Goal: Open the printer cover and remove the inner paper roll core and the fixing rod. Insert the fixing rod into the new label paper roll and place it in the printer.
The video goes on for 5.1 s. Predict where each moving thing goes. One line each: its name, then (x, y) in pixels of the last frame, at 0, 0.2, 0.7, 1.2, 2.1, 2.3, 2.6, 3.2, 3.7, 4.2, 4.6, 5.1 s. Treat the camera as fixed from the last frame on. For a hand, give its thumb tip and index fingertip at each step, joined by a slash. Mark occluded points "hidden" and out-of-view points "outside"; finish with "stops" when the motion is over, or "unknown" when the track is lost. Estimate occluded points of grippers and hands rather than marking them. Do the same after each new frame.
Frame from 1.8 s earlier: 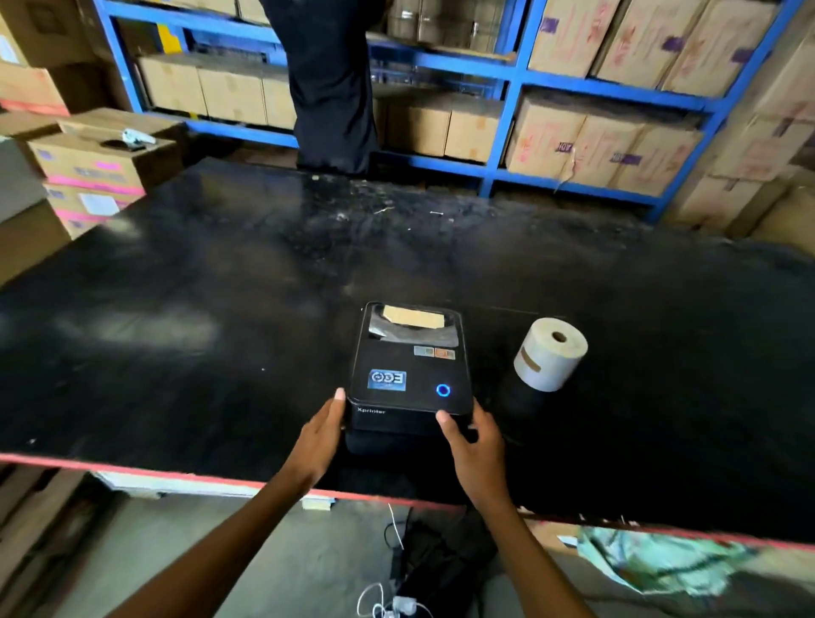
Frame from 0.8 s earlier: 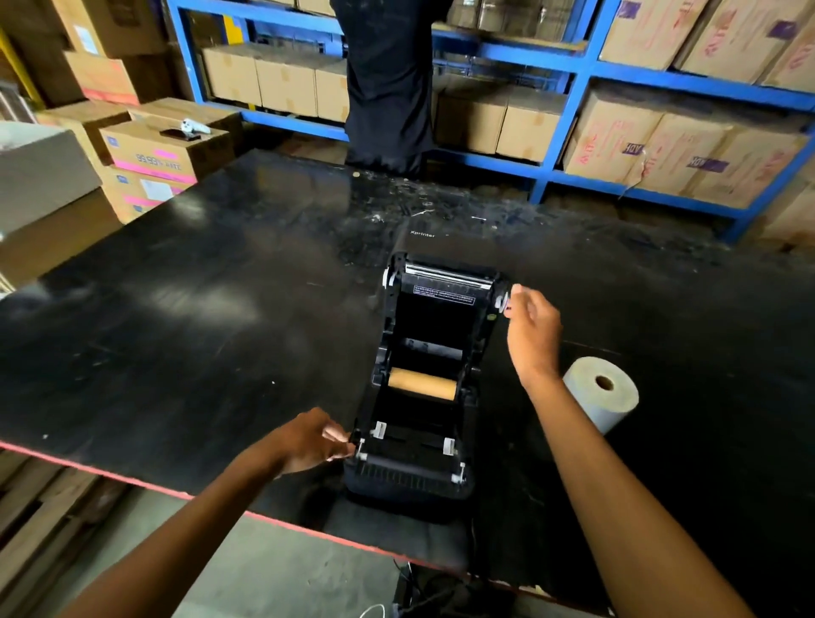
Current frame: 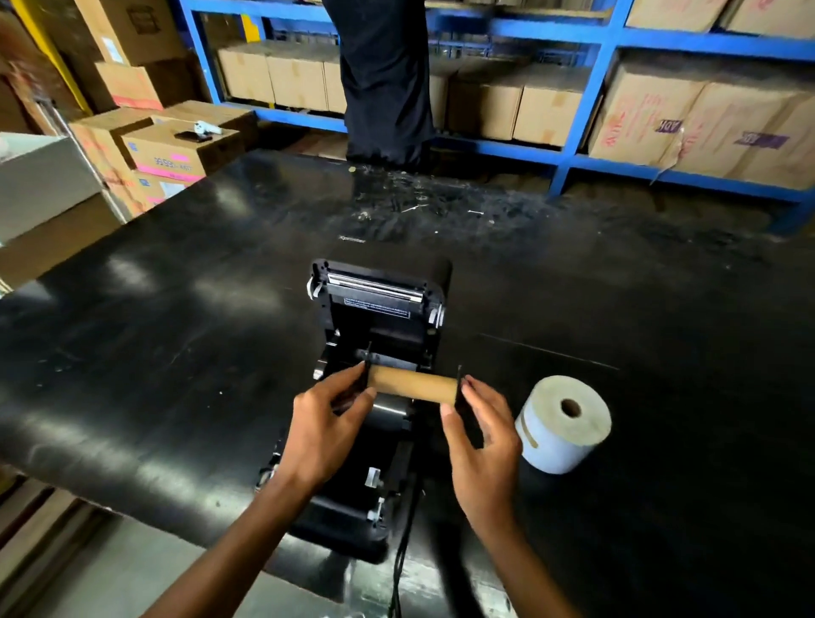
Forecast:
white label paper roll: (562, 424) (562, 424) (562, 424) (562, 424) (562, 424) (557, 422) (556, 421) (546, 421) (531, 423) (543, 427) (540, 457) (520, 451)
brown cardboard roll core: (413, 385) (486, 433) (555, 520) (546, 528) (525, 506) stops
black plastic fixing rod: (414, 385) (491, 434) (555, 521) (558, 532) (542, 550) (542, 550) (542, 550) (542, 550) (542, 550) (542, 550) (542, 550) (551, 551)
flat black rod end plate: (368, 370) (444, 413) (489, 471) (487, 469) hidden hidden hidden hidden hidden hidden hidden hidden
small brown tape strip: (527, 432) (527, 432) (527, 432) (527, 432) (527, 432) (531, 429) (536, 423) (551, 407) (547, 436) (574, 456) (639, 588) (647, 590)
left hand: (370, 391)/(367, 364) (445, 430)/(442, 405) (481, 480)/(485, 456) (534, 530)/(532, 511) (521, 425)/(521, 435) (521, 404)/(532, 419) (524, 409)/(530, 428) (520, 384)/(541, 407) (531, 403)/(523, 410) (544, 405)/(532, 417) (538, 426)/(540, 444) (514, 422)/(516, 434)
right hand: (445, 404)/(456, 380) (516, 448)/(533, 439) (596, 534)/(603, 529) (609, 532)/(613, 526) (607, 471)/(616, 460) (549, 435)/(571, 403) (545, 435)/(564, 405) (597, 434)/(583, 424) (567, 418)/(570, 393) (584, 441)/(580, 444) (640, 563)/(640, 574) (577, 540)/(596, 549)

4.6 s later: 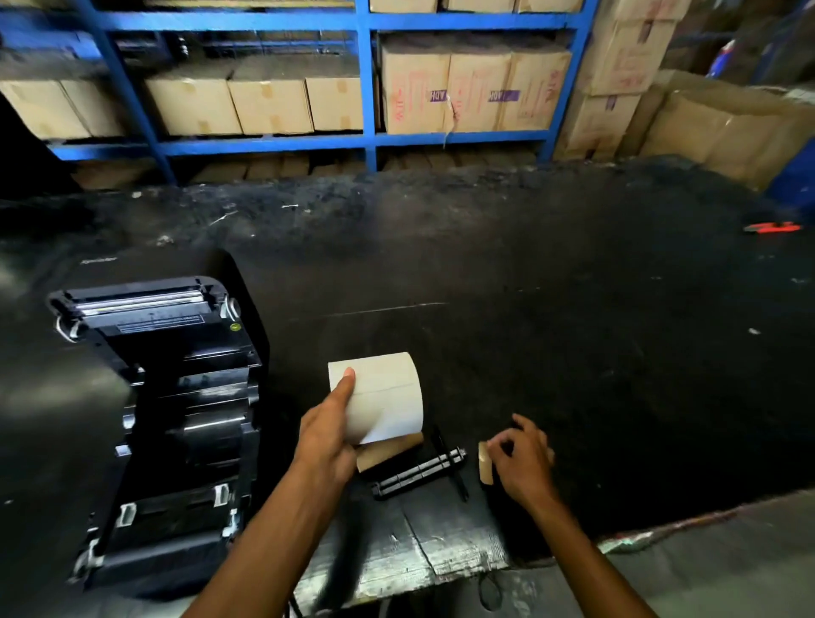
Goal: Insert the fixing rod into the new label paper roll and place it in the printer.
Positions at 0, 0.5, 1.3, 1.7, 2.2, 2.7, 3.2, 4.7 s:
white label paper roll: (377, 398) (362, 401) (375, 381) (375, 369) (375, 362) (405, 337) (437, 355) (370, 343)
black plastic fixing rod: (419, 473) (419, 472) (460, 365) (433, 359) (364, 361) (397, 334) (428, 351) hidden
flat black rod end plate: hidden hidden hidden hidden hidden hidden (358, 420) (319, 346)
left hand: (359, 371)/(367, 385) (341, 377)/(349, 387) (340, 361)/(349, 369) (342, 348)/(350, 355) (342, 334)/(331, 343) (379, 306)/(372, 318) (353, 447)/(351, 414) (313, 351)/(314, 337)
right hand: (486, 445)/(489, 453) (436, 452)/(457, 451) (501, 357)/(506, 355) (437, 364)/(450, 345) (400, 345)/(408, 312) (421, 323)/(438, 293) (459, 334)/(452, 331) (381, 321)/(381, 308)

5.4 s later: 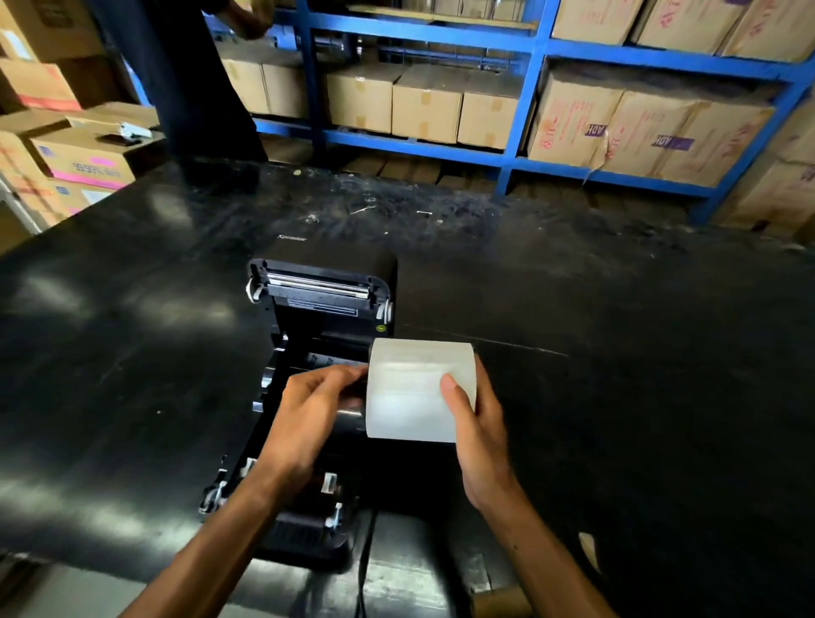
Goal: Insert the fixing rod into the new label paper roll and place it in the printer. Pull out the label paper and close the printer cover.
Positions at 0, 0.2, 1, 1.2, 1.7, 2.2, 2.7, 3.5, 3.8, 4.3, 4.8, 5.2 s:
white label paper roll: (420, 390) (348, 393) (292, 400) (311, 407) (308, 404) (309, 401) (308, 401) (305, 403) stops
flat black rod end plate: (368, 382) (350, 383) (287, 384) (273, 384) (267, 385) hidden hidden hidden hidden hidden hidden hidden
left hand: (356, 368)/(379, 368) (313, 372)/(326, 389) (267, 399)/(264, 387) (280, 409)/(280, 386) (277, 414)/(279, 387) (275, 413)/(280, 391) (275, 409)/(283, 386) (272, 412)/(282, 391) (272, 412)/(282, 392) (269, 433)/(278, 396) (264, 433)/(254, 435) (262, 434)/(252, 439)
right hand: (439, 381)/(452, 347) (365, 387)/(395, 348) (303, 405)/(352, 366) (320, 423)/(361, 387) (318, 420)/(350, 382) (315, 417)/(349, 379) (318, 416)/(345, 377) (317, 414)/(345, 374) unknown

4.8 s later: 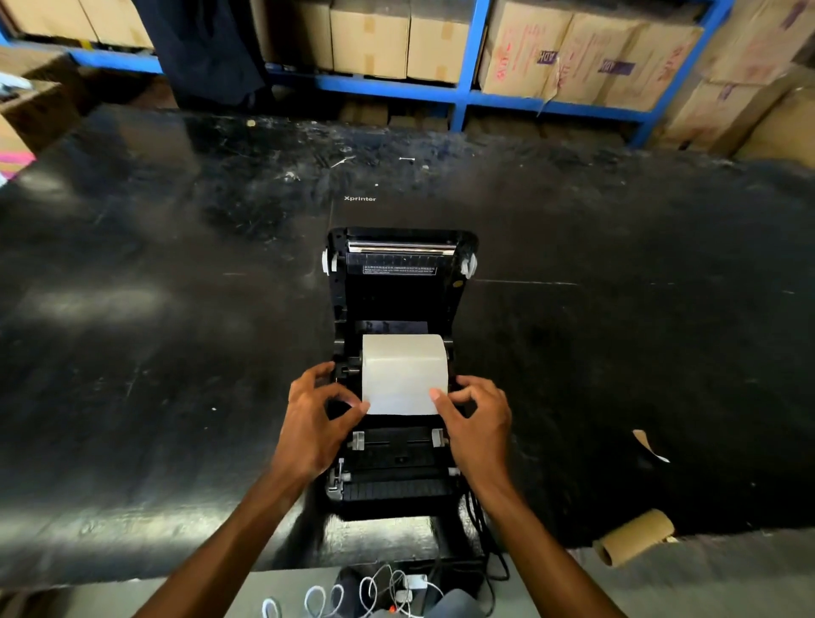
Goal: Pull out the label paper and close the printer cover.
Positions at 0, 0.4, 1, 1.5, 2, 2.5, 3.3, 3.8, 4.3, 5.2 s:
white label paper roll: (404, 372) (404, 373) (403, 373) (402, 373) (402, 374) (402, 373) (402, 373) (402, 374) (400, 375) (402, 391)
left hand: (367, 405)/(362, 409) (371, 406)/(365, 412) (361, 422)/(364, 428) (358, 419)/(361, 429) (363, 417)/(361, 426) (360, 411)/(359, 420) (362, 413)/(362, 421) (361, 424)/(360, 434) (355, 438)/(361, 424) (359, 558)/(360, 544)
right hand: (432, 391)/(447, 410) (434, 400)/(438, 411) (430, 418)/(430, 422) (426, 418)/(428, 426) (425, 421)/(426, 428) (428, 423)/(428, 432) (425, 420)/(426, 421) (413, 482)/(422, 455) (428, 474)/(423, 475) (441, 557)/(433, 551)

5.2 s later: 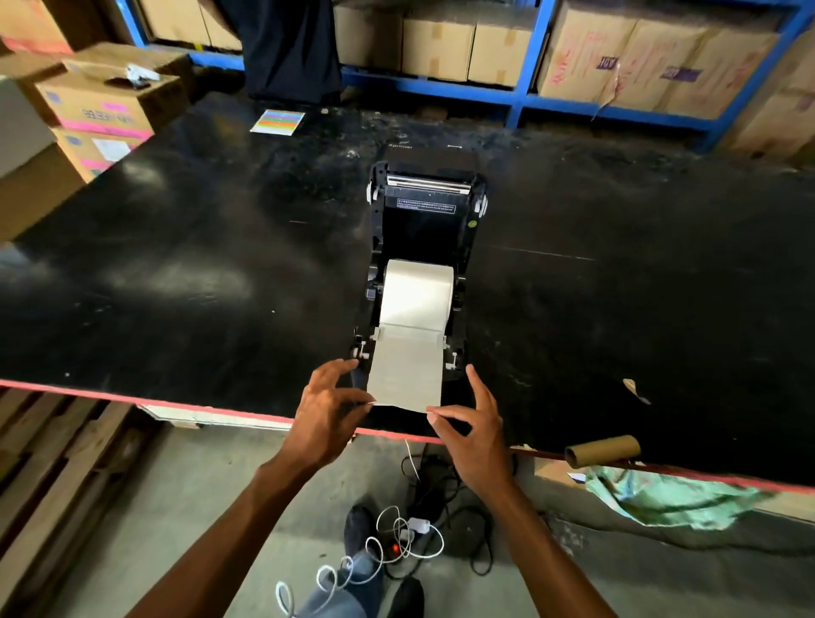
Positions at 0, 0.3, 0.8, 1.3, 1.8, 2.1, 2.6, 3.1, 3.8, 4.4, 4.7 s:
black label printer with hinged cover: (420, 265) (420, 265) (420, 265) (415, 262) (411, 306) (414, 315) stops
left hand: (368, 407)/(370, 401) (368, 426)/(368, 423) (344, 339)/(350, 348) (342, 327)/(356, 354) (326, 322)/(331, 342) (364, 315)/(342, 341) (365, 331)/(370, 361) stops
right hand: (429, 414)/(424, 411) (427, 433)/(421, 431) (461, 324)/(455, 318) (434, 179)/(445, 164) (433, 322)/(475, 262) (432, 355)/(469, 300) (461, 344)/(458, 351) (462, 349)/(458, 355) (464, 349)/(460, 348) stops

